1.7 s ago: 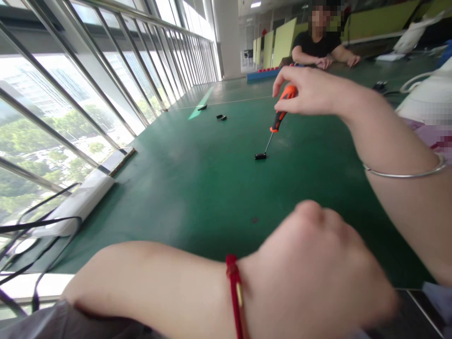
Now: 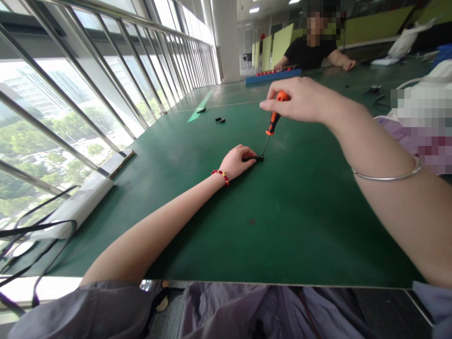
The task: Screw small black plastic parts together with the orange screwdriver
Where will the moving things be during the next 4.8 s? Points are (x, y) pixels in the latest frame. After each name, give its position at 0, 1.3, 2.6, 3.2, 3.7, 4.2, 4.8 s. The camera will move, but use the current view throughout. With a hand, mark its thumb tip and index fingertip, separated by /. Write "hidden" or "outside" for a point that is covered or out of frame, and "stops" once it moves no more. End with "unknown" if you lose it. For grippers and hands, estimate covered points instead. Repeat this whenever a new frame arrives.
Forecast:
orange and black screwdriver: (274, 122) (276, 123) (274, 123) (294, 150) (296, 164) (297, 166) (292, 161)
right hand: (266, 112)/(272, 109) (267, 109)/(272, 112) (263, 113)/(270, 110) (283, 144)/(288, 141) (287, 165)/(292, 156) (285, 165)/(291, 151) (285, 169)/(290, 152)

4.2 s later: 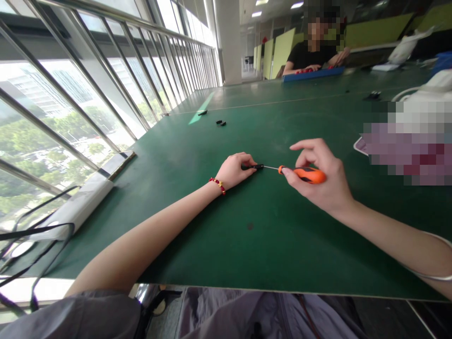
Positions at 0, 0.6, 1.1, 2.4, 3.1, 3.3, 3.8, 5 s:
orange and black screwdriver: (296, 173) (291, 167) (295, 173) (290, 160) (290, 159) (294, 169) (294, 171) (299, 165)
right hand: (284, 172)/(290, 158) (284, 175)/(289, 158) (284, 174)/(291, 160) (282, 163)/(286, 151) (284, 168)/(289, 148) (281, 169)/(284, 162) (285, 171)/(289, 157) (291, 165)/(290, 166)

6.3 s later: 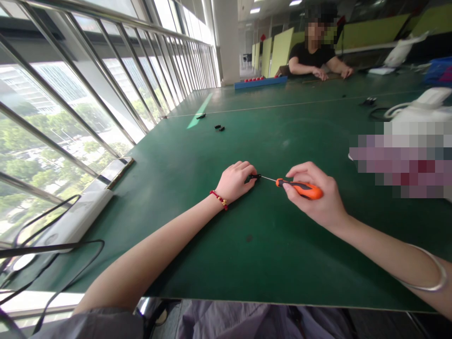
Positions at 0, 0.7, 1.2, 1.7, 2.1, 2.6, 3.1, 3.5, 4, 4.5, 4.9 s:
orange and black screwdriver: (292, 186) (291, 184) (289, 187) (290, 184) (288, 184) (288, 182) (281, 179) (281, 181) (284, 176) (280, 181) (275, 187)
small black plastic part: (255, 177) (254, 177) (254, 176) (254, 174) (254, 175) (254, 173) (268, 185) (268, 185) (255, 177) (202, 163) (138, 179)
left hand: (254, 179)/(255, 178) (253, 179)/(253, 178) (253, 178)/(253, 178) (253, 176)/(251, 175) (253, 175)/(253, 175) (251, 173)/(250, 173) (268, 187)/(268, 185) (268, 189)/(266, 187) (253, 183)/(252, 183) (201, 168)/(200, 168) (141, 183)/(137, 184)
right hand: (285, 188)/(290, 181) (284, 185)/(289, 174) (283, 188)/(284, 179) (284, 184)/(282, 186) (281, 186)/(280, 187) (281, 183)/(278, 183) (274, 188)/(272, 184) (274, 189)/(272, 187) (279, 184)/(274, 180) (275, 190)/(270, 187) (272, 195)/(267, 193)

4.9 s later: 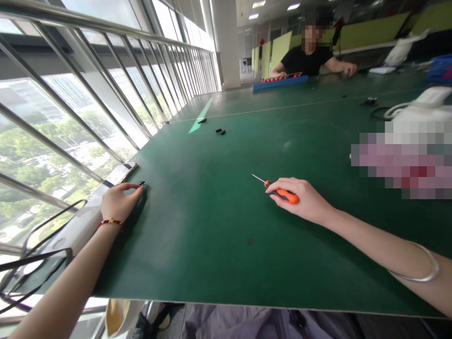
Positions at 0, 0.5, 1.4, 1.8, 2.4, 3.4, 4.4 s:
orange and black screwdriver: (276, 189) (276, 190) (275, 192) (275, 192) (275, 192) (289, 180) (292, 180)
small black plastic part: (142, 184) (144, 186) (145, 186) (144, 186) (145, 186) (252, 169) (257, 173)
left hand: (145, 187)/(141, 188) (141, 184)/(137, 185) (145, 186)/(139, 187) (142, 185)/(138, 186) (144, 185)/(139, 186) (249, 172)/(253, 170) (256, 175)/(260, 174)
right hand: (273, 198)/(268, 196) (274, 200)/(267, 197) (274, 201)/(266, 198) (274, 201)/(266, 198) (273, 202)/(265, 199) (283, 187)/(283, 181) (286, 183)/(287, 181)

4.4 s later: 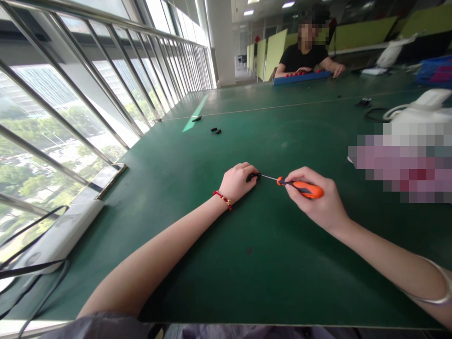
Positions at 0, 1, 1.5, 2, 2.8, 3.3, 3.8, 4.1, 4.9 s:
orange and black screwdriver: (293, 186) (293, 183) (273, 147) stops
right hand: (287, 188)/(288, 186) (284, 178)/(293, 172) (266, 136)/(276, 137) (267, 131)/(274, 135) (270, 137)/(272, 128) (270, 133)/(275, 136) (271, 138)/(271, 131) (269, 137)/(271, 134) (268, 134)/(271, 137)

